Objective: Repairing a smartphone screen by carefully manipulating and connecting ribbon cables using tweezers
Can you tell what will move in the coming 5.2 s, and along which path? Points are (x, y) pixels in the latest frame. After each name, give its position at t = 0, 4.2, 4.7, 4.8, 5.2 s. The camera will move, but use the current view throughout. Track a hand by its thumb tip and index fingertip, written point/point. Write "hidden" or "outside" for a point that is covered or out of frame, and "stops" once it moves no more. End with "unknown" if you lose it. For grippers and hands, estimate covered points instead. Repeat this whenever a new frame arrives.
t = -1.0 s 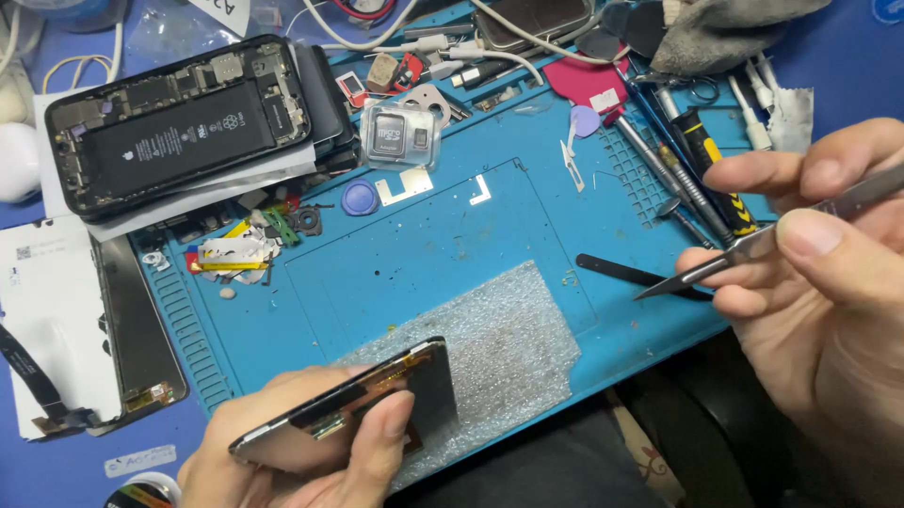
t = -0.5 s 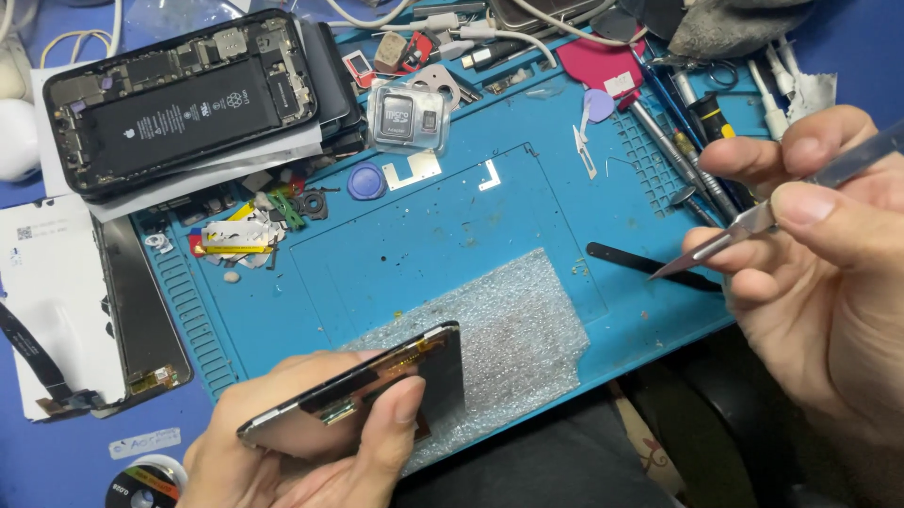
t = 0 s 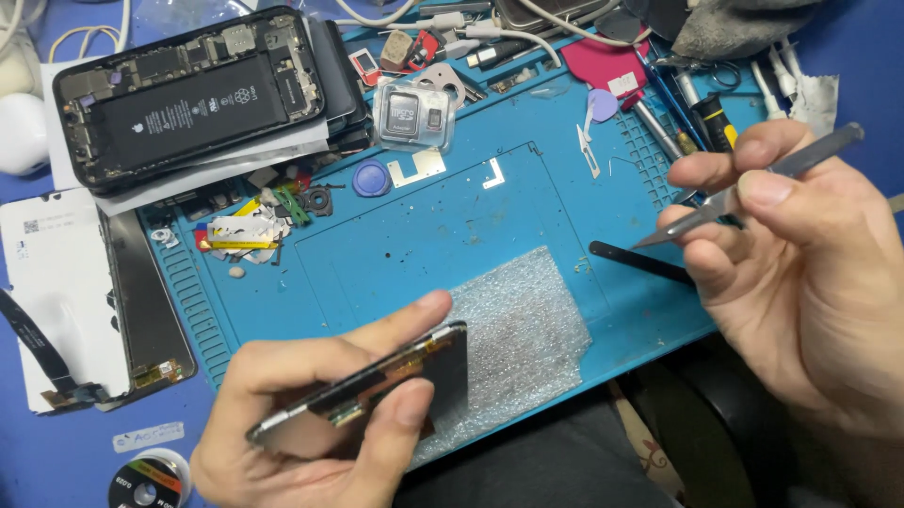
black phone screen with orange ribbon cable: (374, 395) (347, 412) stops
metal scalpel: (749, 188) (650, 296) (644, 298) (645, 297) hidden
left hand: (420, 377)/(371, 375) (397, 400)/(374, 362) stops
right hand: (745, 184)/(743, 163) (672, 307)/(639, 274) stops

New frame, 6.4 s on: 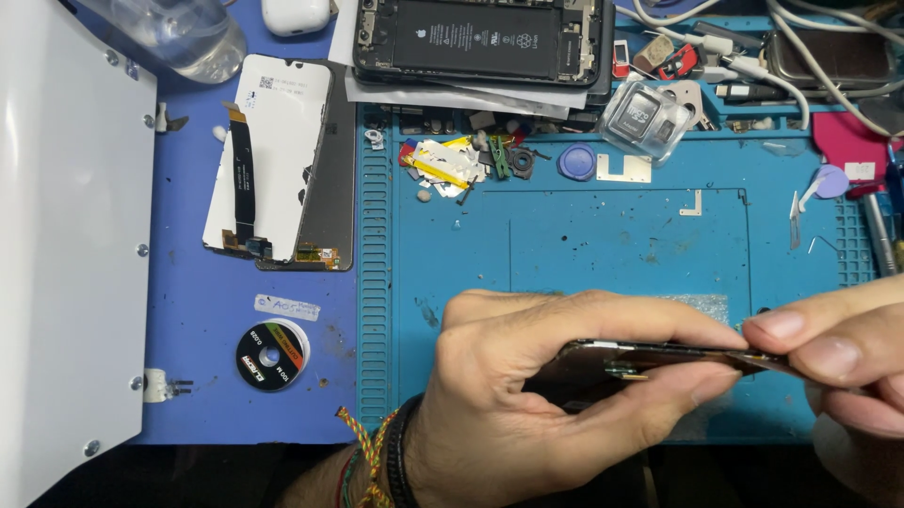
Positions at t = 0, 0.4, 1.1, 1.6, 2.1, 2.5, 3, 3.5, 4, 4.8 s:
black phone screen with orange ribbon cable: (646, 367) (650, 369) (650, 368) (649, 368) (643, 349) (637, 328) stops
metal scalpel: (826, 378) (837, 381) (835, 381) (829, 380) (824, 352) (819, 327) (839, 317) (828, 331) (824, 334) (834, 333)
left hand: (727, 380)/(726, 332) (728, 383)/(731, 337) (728, 380)/(729, 334) (728, 383)/(731, 337) (720, 359)/(723, 316) (705, 335)/(698, 294) (698, 335)/(692, 295) (706, 338)/(700, 297) stops
right hand: (896, 372)/(820, 353) (852, 377)/(826, 351) (846, 377)/(821, 353) (839, 381)/(818, 356) unknown

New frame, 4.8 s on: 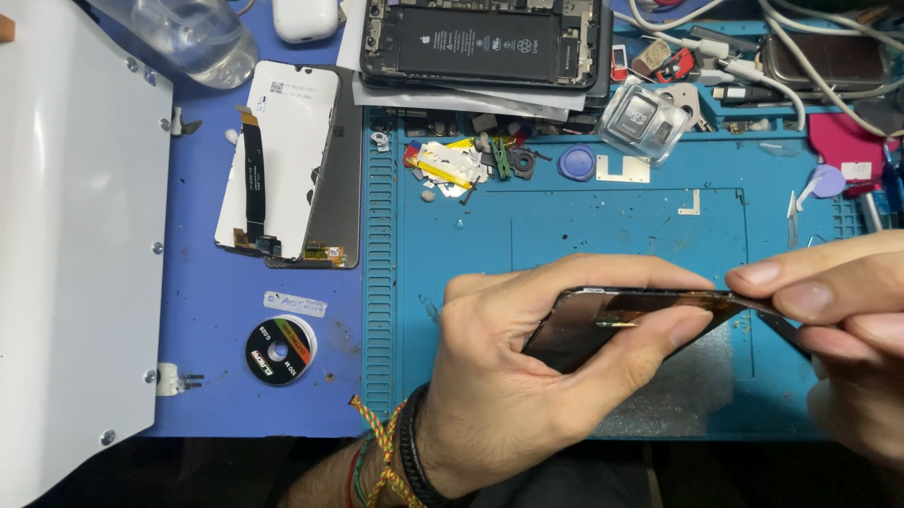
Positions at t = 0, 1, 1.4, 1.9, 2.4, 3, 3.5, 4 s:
metal scalpel: (826, 323) (822, 328) (822, 329) (830, 334) (876, 277) (841, 324) (840, 332) (837, 323)
right hand: (854, 317)/(860, 324) (855, 328)/(852, 327) (845, 322)/(821, 327) (863, 327)/(862, 338) (843, 342)/(861, 265) (881, 335)/(866, 320) (847, 314)/(873, 322) (867, 335)/(864, 329)

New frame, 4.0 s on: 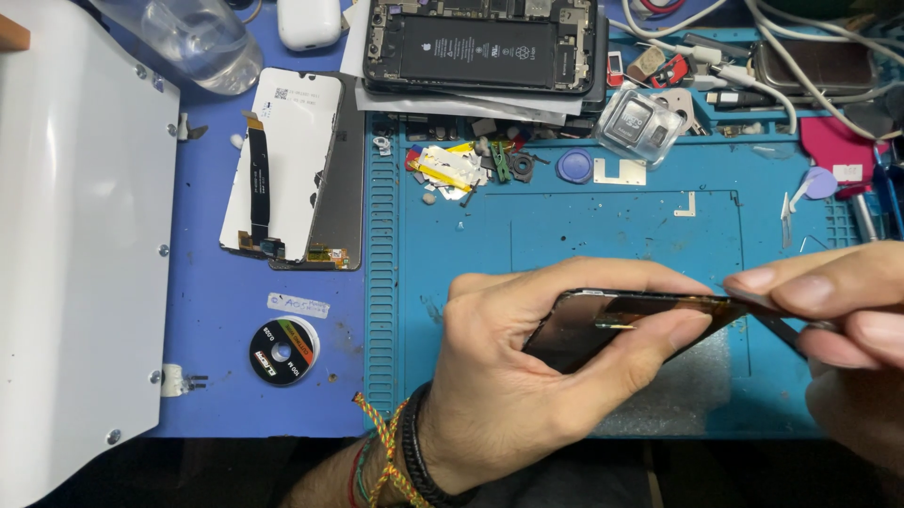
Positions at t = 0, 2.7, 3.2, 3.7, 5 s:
black phone screen with orange ribbon cable: (630, 319) (675, 357) (647, 350) (639, 330) (610, 314)
metal scalpel: (826, 322) hidden hidden outside hidden
left hand: (695, 325)/(689, 295) (748, 369)/(737, 341) (705, 323)/(701, 286) (691, 299)/(688, 264) (678, 273)/(643, 272)

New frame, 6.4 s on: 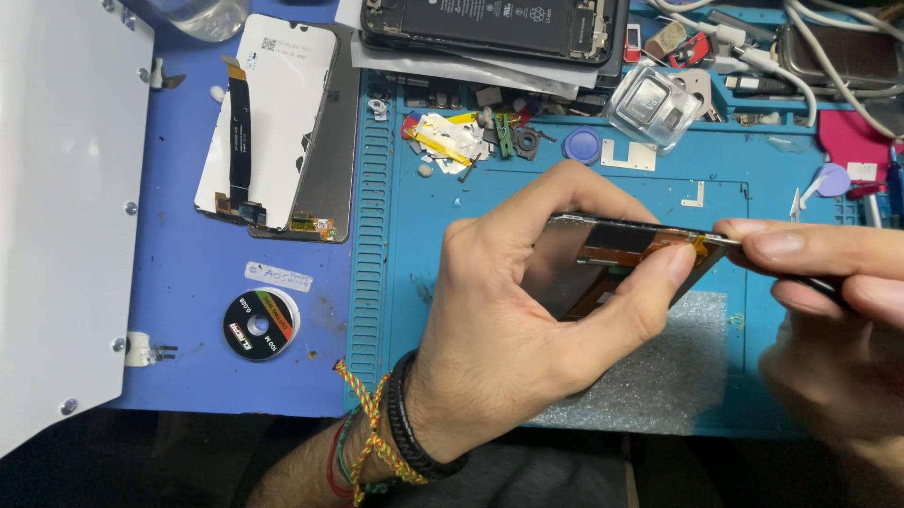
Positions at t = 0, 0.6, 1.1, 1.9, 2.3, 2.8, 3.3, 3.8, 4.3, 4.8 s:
black phone screen with orange ribbon cable: (614, 275) (616, 282) (609, 282) (610, 283) (619, 287) (615, 289) (616, 290) (599, 291) (590, 297) (614, 311)
straight black tweezers: (826, 284) (818, 277) (815, 295) (811, 302) (742, 307) (737, 318) (848, 267) outside (864, 445) (835, 458)
curved black tweezers: (883, 381) (883, 381) (883, 381) (883, 381) (883, 381) (883, 381) (883, 381) (883, 381) outside hidden
left hand: (686, 258)/(648, 249) (687, 252)/(648, 249) (677, 245)/(637, 244) (675, 248)/(639, 241) (684, 255)/(645, 248) (688, 243)/(642, 254) (682, 242)/(642, 240) (673, 256)/(631, 232) (641, 264)/(594, 239) (692, 272)/(651, 255)
right hand: (814, 258)/(741, 247) (849, 299)/(773, 232) (772, 252)/(751, 239) (750, 263)/(741, 228) (752, 335)/(735, 249) (738, 332)/(729, 254) (828, 268)/outside outside (789, 392)/(786, 370) (756, 421)/(771, 375)

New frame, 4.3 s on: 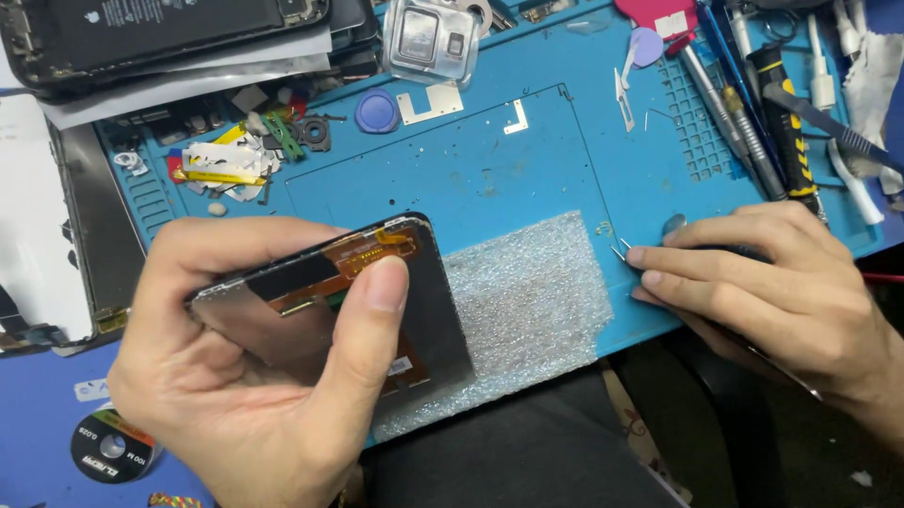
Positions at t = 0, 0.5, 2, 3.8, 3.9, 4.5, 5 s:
black phone screen with orange ribbon cable: (339, 322) (342, 340) (351, 323) (326, 320) (332, 318) (330, 340) (349, 325)
straight black tweezers: (723, 325) (713, 340) (677, 144) hidden (662, 79) (658, 77) (669, 57)
curved black tweezers: (742, 251) hidden (613, 295) (613, 295) (613, 295) hidden hidden
left hand: (390, 256)/(320, 253) (397, 266)/(364, 256) (408, 252)/(359, 293) (357, 289)/(359, 245) (367, 282)/(361, 233) (362, 275)/(367, 264) (377, 261)/(378, 246)
right hand: (649, 295)/(638, 275) (642, 327)/(634, 280) (699, 161)/(640, 122) unknown

